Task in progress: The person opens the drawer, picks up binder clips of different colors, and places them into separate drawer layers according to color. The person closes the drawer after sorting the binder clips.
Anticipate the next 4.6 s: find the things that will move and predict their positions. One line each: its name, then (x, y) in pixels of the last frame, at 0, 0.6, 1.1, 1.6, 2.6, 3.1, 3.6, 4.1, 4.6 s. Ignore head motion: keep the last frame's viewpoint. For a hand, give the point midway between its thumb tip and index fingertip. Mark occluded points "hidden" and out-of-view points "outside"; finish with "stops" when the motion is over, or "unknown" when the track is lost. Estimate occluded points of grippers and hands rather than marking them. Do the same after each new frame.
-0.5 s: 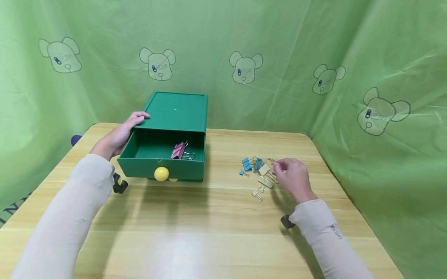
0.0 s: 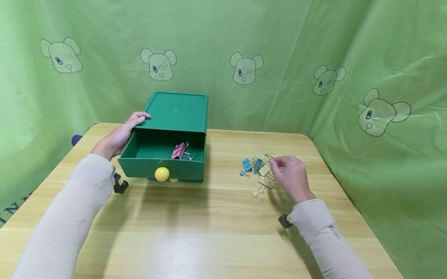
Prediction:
large pink binder clip: (271, 160) (266, 156) (264, 153) (260, 148) (251, 140) (244, 136) (238, 134) (232, 132) (224, 131)
right hand: (282, 161) (277, 156) (275, 154) (272, 150) (261, 141) (254, 138) (248, 135) (243, 134) (235, 134)

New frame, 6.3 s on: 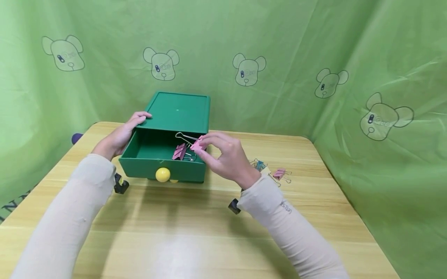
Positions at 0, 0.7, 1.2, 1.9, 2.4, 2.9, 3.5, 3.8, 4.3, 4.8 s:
large pink binder clip: (195, 144) (198, 157) stops
right hand: (208, 147) (208, 150) (220, 148) (254, 148) (282, 156) (289, 169) (288, 175) (288, 177) (286, 171) (281, 169)

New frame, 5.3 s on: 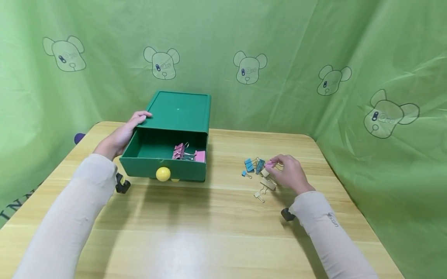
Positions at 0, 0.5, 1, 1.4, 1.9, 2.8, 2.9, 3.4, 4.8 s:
pink binder clip with gold handles: (270, 165) (265, 164) (261, 161) (256, 157) (253, 155) (246, 149) (245, 149) (240, 146) (215, 142)
right hand: (278, 166) (274, 164) (270, 162) (264, 159) (261, 156) (255, 151) (254, 150) (249, 148) (226, 144)

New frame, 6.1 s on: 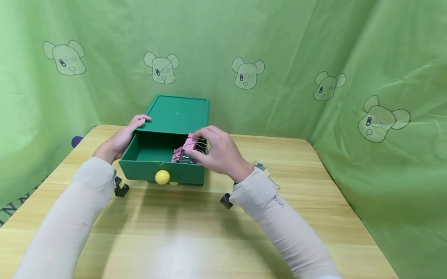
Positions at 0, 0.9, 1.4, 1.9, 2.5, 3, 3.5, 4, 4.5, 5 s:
pink binder clip with gold handles: (191, 144) (192, 156) (192, 156) hidden hidden hidden hidden hidden hidden hidden
green drawer with yellow knob: (164, 166) (164, 166) (166, 164) (168, 153) (171, 144) stops
green drawer with yellow knob: hidden hidden hidden (174, 165) (174, 165) (174, 165) (172, 166) (168, 184) (166, 187) (166, 187)
left hand: (160, 119) (155, 115) (143, 140) (155, 141) (159, 134) (167, 130) stops
right hand: (201, 145) (203, 139) (212, 146) (205, 143) (210, 137) (194, 162) (181, 173) (175, 205) (175, 214) (219, 184)

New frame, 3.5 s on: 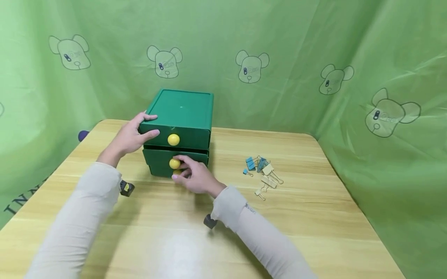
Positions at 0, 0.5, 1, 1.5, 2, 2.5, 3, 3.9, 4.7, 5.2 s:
green drawer with yellow knob: (175, 160) (171, 178) (169, 181) stops
right hand: (184, 167) (178, 199) (178, 208) (221, 179) (248, 165) (254, 169) (256, 173) (257, 175) (255, 178) (250, 177)

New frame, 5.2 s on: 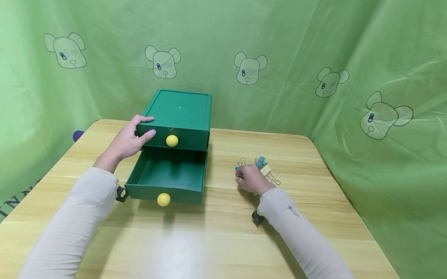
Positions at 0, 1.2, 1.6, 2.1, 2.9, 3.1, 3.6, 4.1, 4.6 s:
small blue binder clip: (240, 177) (233, 174) (231, 173) (227, 174) (219, 174) (216, 173) (212, 170) (209, 167) (205, 165)
right hand: (248, 177) (240, 174) (238, 174) (234, 174) (226, 172) (224, 172) (220, 169) (217, 166) (212, 165)

